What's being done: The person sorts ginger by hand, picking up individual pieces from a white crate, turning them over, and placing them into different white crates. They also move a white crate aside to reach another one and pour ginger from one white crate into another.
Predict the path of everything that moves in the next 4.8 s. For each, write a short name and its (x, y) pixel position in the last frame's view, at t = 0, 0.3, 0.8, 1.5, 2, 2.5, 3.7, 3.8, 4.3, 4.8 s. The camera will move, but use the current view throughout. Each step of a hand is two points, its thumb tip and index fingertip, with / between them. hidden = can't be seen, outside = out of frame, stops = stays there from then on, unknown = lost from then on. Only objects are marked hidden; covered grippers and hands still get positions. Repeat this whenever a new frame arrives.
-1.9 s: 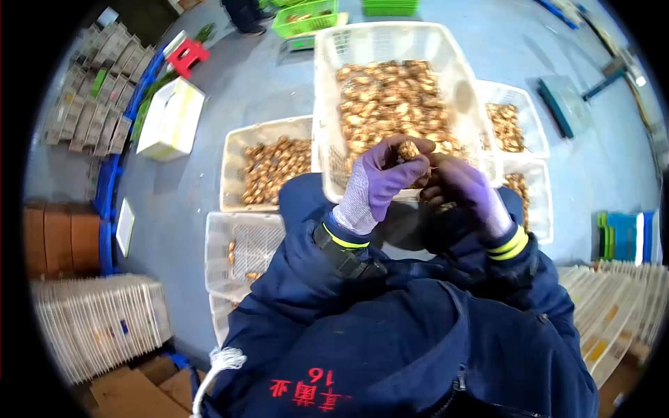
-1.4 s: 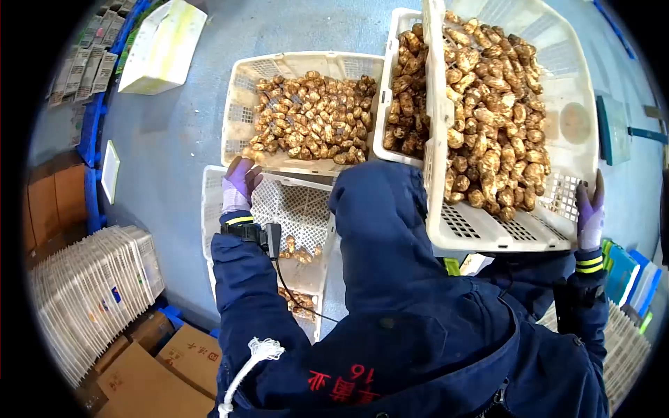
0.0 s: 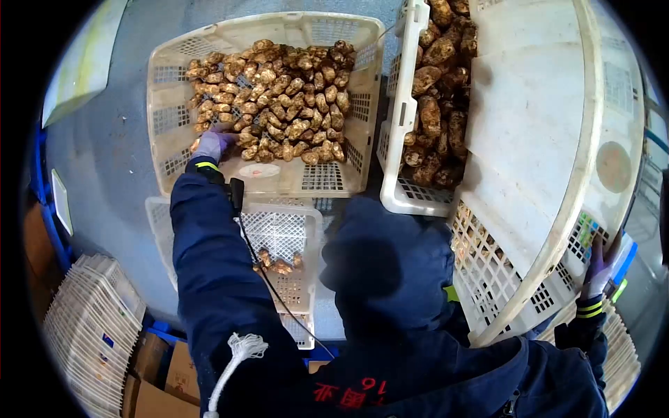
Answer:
left hand: (231, 136)/(232, 130) (251, 129)/(233, 118) (253, 115)/(252, 111) (296, 89)/(297, 82) (255, 91)/(259, 77) (293, 101)/(290, 93) (252, 102)/(266, 71) (235, 115)/(245, 85) (320, 72)/(301, 65) (191, 98)/(210, 86)

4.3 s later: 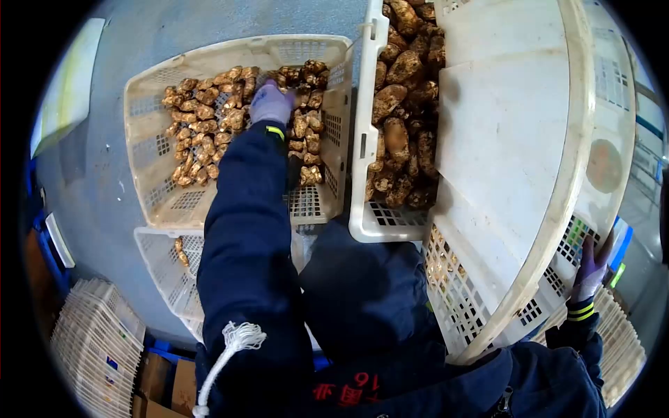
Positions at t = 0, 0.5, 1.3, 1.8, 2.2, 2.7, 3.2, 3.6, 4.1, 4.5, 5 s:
white plastic crate of ginger with a round sticker: (538, 167) (535, 169) (534, 176) (537, 175) (532, 180) (534, 181) (528, 167) (532, 174) (621, 297) (621, 296) (520, 162)
handful of ginger pieces: hidden (185, 149) (225, 121) (277, 98) (277, 102) (278, 106) (279, 111) (166, 413) hidden hidden hidden
left hand: (291, 92)/(273, 86) (164, 135)/(181, 120) (222, 121)/(227, 92) (288, 92)/(284, 79) (245, 109)/(238, 98) (304, 94)/(287, 92) (269, 101)/(282, 87) unknown
right hand: (592, 239)/(608, 226) (593, 238)/(607, 223) (592, 238)/(607, 224) (591, 238)/(606, 224) (592, 237)/(607, 224) (592, 238)/(607, 224) (593, 238)/(606, 222) (595, 250)/(613, 233) (579, 324)/(599, 309) (582, 315)/(600, 302) (588, 259)/(591, 243)

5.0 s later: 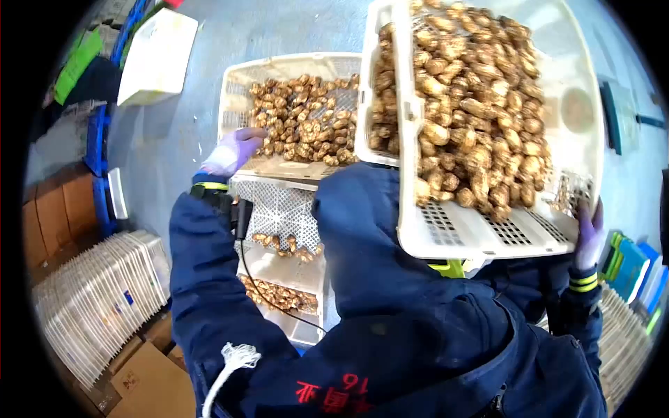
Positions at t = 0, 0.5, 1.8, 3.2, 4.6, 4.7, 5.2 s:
white plastic crate of ginger with a round sticker: (491, 120) (508, 141) (513, 144) (516, 129) (519, 122) (515, 122) (501, 111)
plump ginger piece: hidden hidden hidden hidden (289, 95) (282, 91) (270, 86)
plump ginger piece: hidden hidden hidden hidden hidden (281, 112) (266, 113)
left hand: (261, 142)/(265, 134) (325, 145)/(332, 139) (320, 126)/(319, 112) (319, 118)/(315, 119) (286, 95)/(291, 96) (274, 91)/(289, 85) (251, 78)/(279, 72)
right hand: (584, 203)/(587, 191) (584, 218)/(586, 202) (586, 212)/(589, 205) (586, 208)/(591, 202) (586, 207)/(590, 201) (585, 206)/(587, 201) (581, 200)/(583, 192)

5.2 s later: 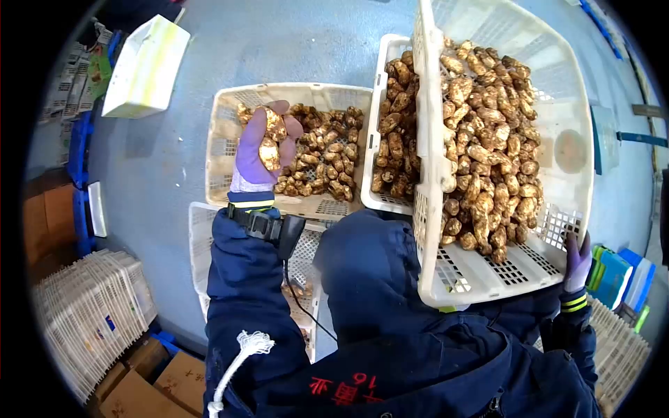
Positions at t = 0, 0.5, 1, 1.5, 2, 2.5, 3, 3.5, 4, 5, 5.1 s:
white plastic crate of ginger with a round sticker: (500, 152) (517, 155) (517, 155) (517, 155) (517, 155) (517, 155) (518, 155) (511, 154) (495, 150) (512, 176) (515, 177)
plump ginger piece: (274, 123) (559, 266) (592, 325) (579, 327) (582, 318) (572, 311) (577, 299) (611, 233) hidden hidden hidden
plump ginger piece: (269, 155) (519, 308) (560, 345) (553, 315) (557, 324) (570, 309) (580, 292) (607, 228) hidden hidden hidden
left hand: (254, 113)/(284, 107) (591, 268)/(568, 218) (618, 336)/(583, 286) (570, 324)/(573, 280) (569, 335)/(574, 290) (599, 339)/(584, 278) (545, 255)/(535, 219) (534, 242)/(520, 219) (526, 264)/(532, 227) (296, 163)/(291, 162) (301, 153)/(294, 156)
right hand: (572, 236)/(574, 227) (586, 318)/(622, 277) (590, 335)/(602, 310) (592, 325)/(591, 307) (591, 316)/(590, 305) (584, 304)/(588, 294) (595, 292)/(593, 275) (624, 240)/(615, 217) (599, 247)/(602, 220) (574, 231)/(577, 222) (575, 233)/(578, 224)

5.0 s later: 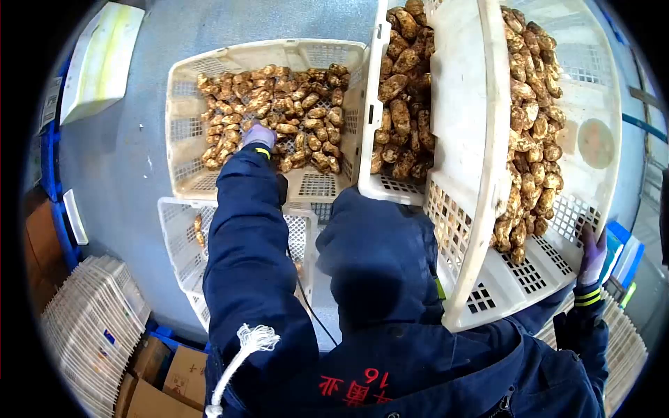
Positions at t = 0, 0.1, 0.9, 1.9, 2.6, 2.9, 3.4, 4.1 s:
white plastic crate of ginger with a round sticker: (523, 152) (525, 152) (534, 164) (540, 146) (538, 120) (541, 121) (537, 122) (545, 151)
left hand: (271, 136)/(265, 135) (276, 124)/(268, 128) (318, 133)/(310, 115) (344, 111)/(336, 107) (316, 109)/(300, 97) (247, 123)/(232, 130) (232, 136)/(222, 145) (220, 123)/(220, 117)

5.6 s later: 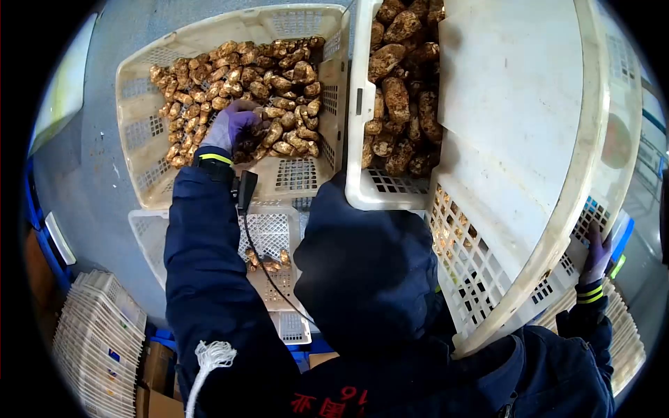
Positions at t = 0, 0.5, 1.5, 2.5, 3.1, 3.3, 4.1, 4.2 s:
white plastic crate of ginger with a round sticker: (544, 162) (538, 157) (542, 153) (537, 147) (543, 140) stops
handful of ginger pieces: hidden hidden hidden hidden (224, 123) (230, 97) (237, 113) (236, 112)
left hand: (259, 120)/(263, 109) (262, 132)/(276, 109) (262, 123)/(257, 114) (301, 160)/(303, 150) (212, 98)/(237, 89) (233, 69)/(240, 77) (238, 91)/(251, 87) (227, 90)/(251, 79)

